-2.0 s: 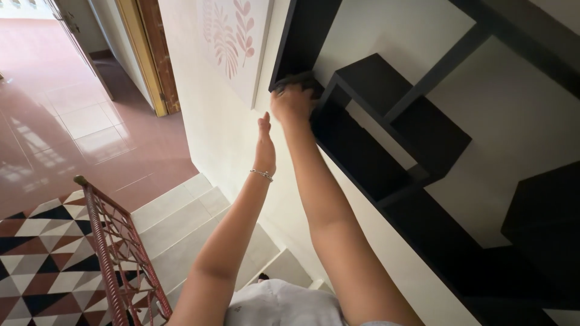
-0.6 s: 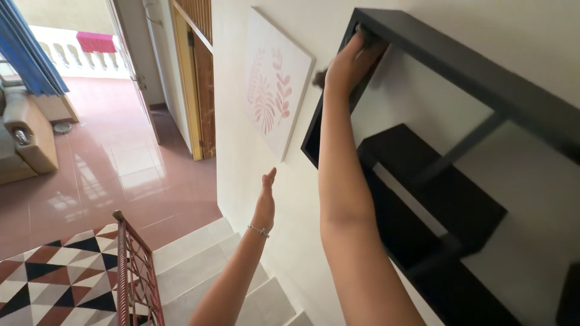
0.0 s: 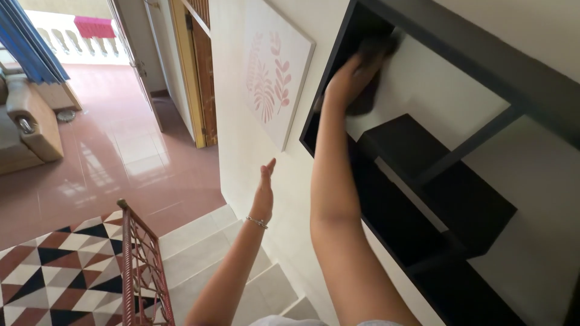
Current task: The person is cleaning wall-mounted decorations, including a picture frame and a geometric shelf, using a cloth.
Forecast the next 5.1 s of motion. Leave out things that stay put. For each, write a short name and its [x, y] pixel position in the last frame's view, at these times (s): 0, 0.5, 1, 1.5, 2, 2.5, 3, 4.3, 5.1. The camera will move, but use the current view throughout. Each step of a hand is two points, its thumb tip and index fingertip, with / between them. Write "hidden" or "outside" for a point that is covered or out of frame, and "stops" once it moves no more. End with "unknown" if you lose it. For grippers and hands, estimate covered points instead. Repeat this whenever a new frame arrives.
dark gray cleaning cloth: [370, 72] [342, 53] [370, 51] [325, 141] [301, 168] [322, 118] [374, 49] [315, 145] [311, 148]
left hand: [263, 169]/[274, 161] [262, 171]/[274, 163] [259, 171]/[271, 163] [263, 175]/[277, 168] [297, 164]/[298, 152] [323, 118]/[315, 105] [368, 47]/[378, 50] [340, 124]/[345, 125] [312, 144]/[324, 140]
right hand: [359, 56]/[381, 52] [328, 52]/[358, 40] [332, 39]/[333, 11] [304, 154]/[302, 137] [299, 197]/[300, 172] [338, 208]/[332, 202] [321, 187]/[339, 164] [315, 191]/[326, 172] [322, 248]/[311, 246]

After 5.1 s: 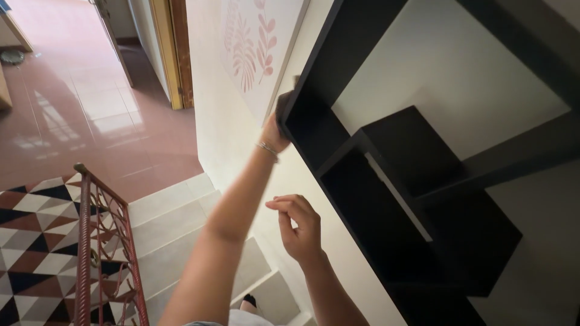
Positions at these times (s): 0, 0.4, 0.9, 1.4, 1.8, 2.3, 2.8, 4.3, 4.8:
dark gray cleaning cloth: [285, 109] [292, 139] [304, 184] [359, 91] [360, 77] [500, 94] [464, 94] [445, 81] [458, 57]
left hand: [285, 104]/[299, 101] [309, 160]/[314, 162] [300, 176]/[316, 175] [298, 134]/[310, 127] [335, 104]/[341, 91] [410, 100]/[422, 68] [410, 89]/[431, 84] [370, 95]/[376, 73] [374, 101]/[377, 79]
right hand: [284, 207]/[271, 205] [293, 208]/[283, 204] [314, 204]/[311, 192] [355, 102]/[366, 75] [370, 74]/[388, 66] [541, 89]/[542, 79] [477, 91]/[520, 78] [394, 114]/[404, 96] [414, 60]/[428, 38]

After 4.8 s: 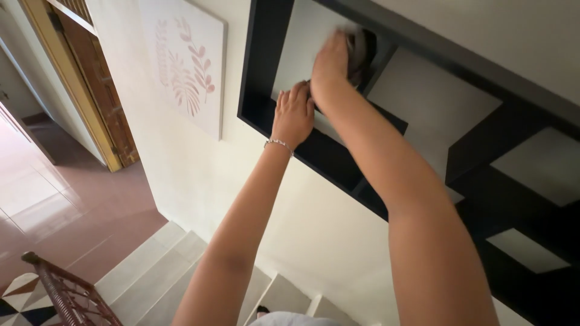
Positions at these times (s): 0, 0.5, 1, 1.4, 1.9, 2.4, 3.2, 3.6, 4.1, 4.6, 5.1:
dark gray cleaning cloth: [359, 51] [359, 83] [377, 63] [329, 83] [339, 31] [319, 20] [287, 6] [301, 19] [365, 47] [368, 41] [433, 73]
left hand: [312, 97]/[308, 81] [308, 98]/[304, 83] [304, 93]/[300, 78] [297, 103]/[299, 83] [263, 89]/[271, 80] [261, 82]/[272, 79] [250, 93]/[262, 90] [255, 94]/[264, 88] [335, 71]/[330, 48] [327, 67]/[323, 57] [321, 65]/[313, 60]
right hand: [330, 61]/[334, 42] [327, 113]/[331, 104] [418, 50]/[413, 34] [323, 82]/[353, 65] [339, 30]/[338, 24] [311, 20]/[316, 14] outside [293, 17]/[287, 21] [366, 38]/[368, 36] [388, 33]/[392, 27] [438, 75]/[449, 64]

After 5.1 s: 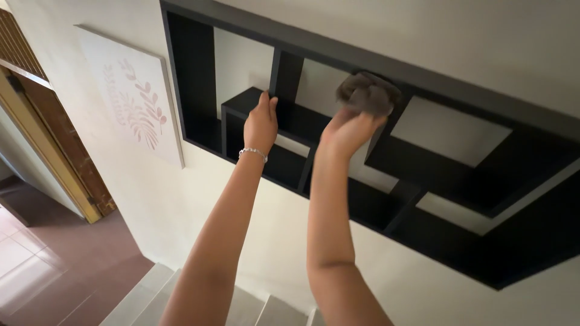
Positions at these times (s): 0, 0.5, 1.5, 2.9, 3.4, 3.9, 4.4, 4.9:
dark gray cleaning cloth: [367, 93] [294, 83] [307, 122] [319, 91] [393, 113] [385, 123] [334, 153] [332, 156]
left hand: [274, 98]/[268, 94] [267, 107]/[263, 99] [268, 102]/[263, 100] [278, 110]/[275, 110] [287, 128]/[278, 110] [319, 145]/[318, 142] [317, 147]/[318, 142] [315, 152]/[317, 145]
right hand: [371, 94]/[379, 84] [302, 88]/[317, 72] [312, 118]/[312, 111] [315, 94]/[321, 88] [359, 129]/[361, 104] [364, 147]/[375, 120] [331, 155]/[341, 140] [327, 170]/[332, 154]

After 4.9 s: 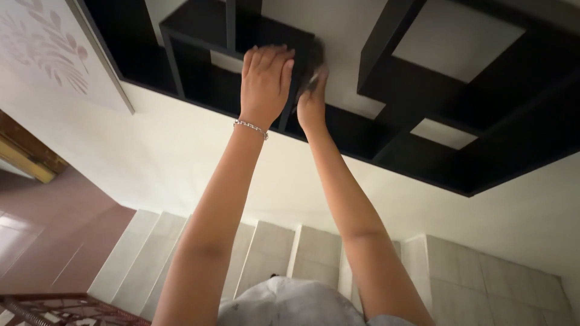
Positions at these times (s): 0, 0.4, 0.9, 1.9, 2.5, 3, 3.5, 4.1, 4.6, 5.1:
dark gray cleaning cloth: [310, 68] [309, 102] [317, 112] [352, 122] [351, 119] [381, 111] [387, 110] [369, 97] [347, 93] [395, 120]
left hand: [289, 63]/[290, 54] [263, 103]/[262, 87] [269, 119]/[272, 108] [270, 115]/[273, 106] [270, 114]/[273, 107] [272, 114]/[274, 105] [270, 112]/[272, 102] [270, 111]/[271, 103] [269, 110]/[271, 102] [270, 113]/[272, 106]
right hand: [306, 87]/[310, 66] [304, 116]/[308, 99] [314, 124]/[317, 103] [339, 122]/[344, 111] [348, 123]/[350, 112] [400, 106]/[394, 90] [399, 96]/[409, 73] [388, 84]/[380, 63] [350, 112]/[353, 86] [364, 130]/[372, 122]

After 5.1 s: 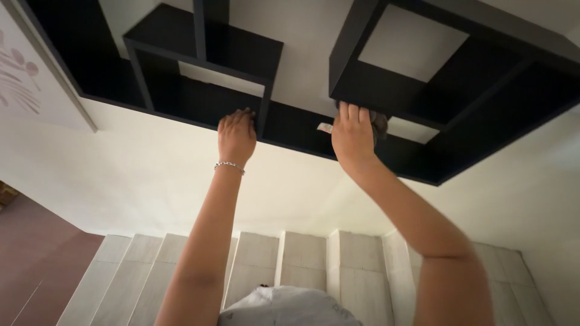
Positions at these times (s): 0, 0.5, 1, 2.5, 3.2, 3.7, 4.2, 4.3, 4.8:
dark gray cleaning cloth: [367, 121] [368, 117] [343, 131] [305, 150] [348, 67] [335, 66] [368, 84] [356, 91] [341, 43]
left hand: [249, 122]/[251, 115] [250, 122]/[252, 114] [250, 122]/[251, 114] [242, 118]/[245, 114] [295, 105]/[292, 83] [298, 80]/[300, 65] [299, 79]/[299, 64] [298, 76]/[300, 62] [293, 63]/[301, 52]
right hand: [340, 133]/[346, 124] [343, 115]/[350, 102] [319, 123]/[321, 119] [310, 148]/[310, 133] [334, 74]/[336, 59] [334, 71]/[335, 64] [381, 81]/[388, 78] [377, 73]/[379, 73] [349, 14]/[327, 14]

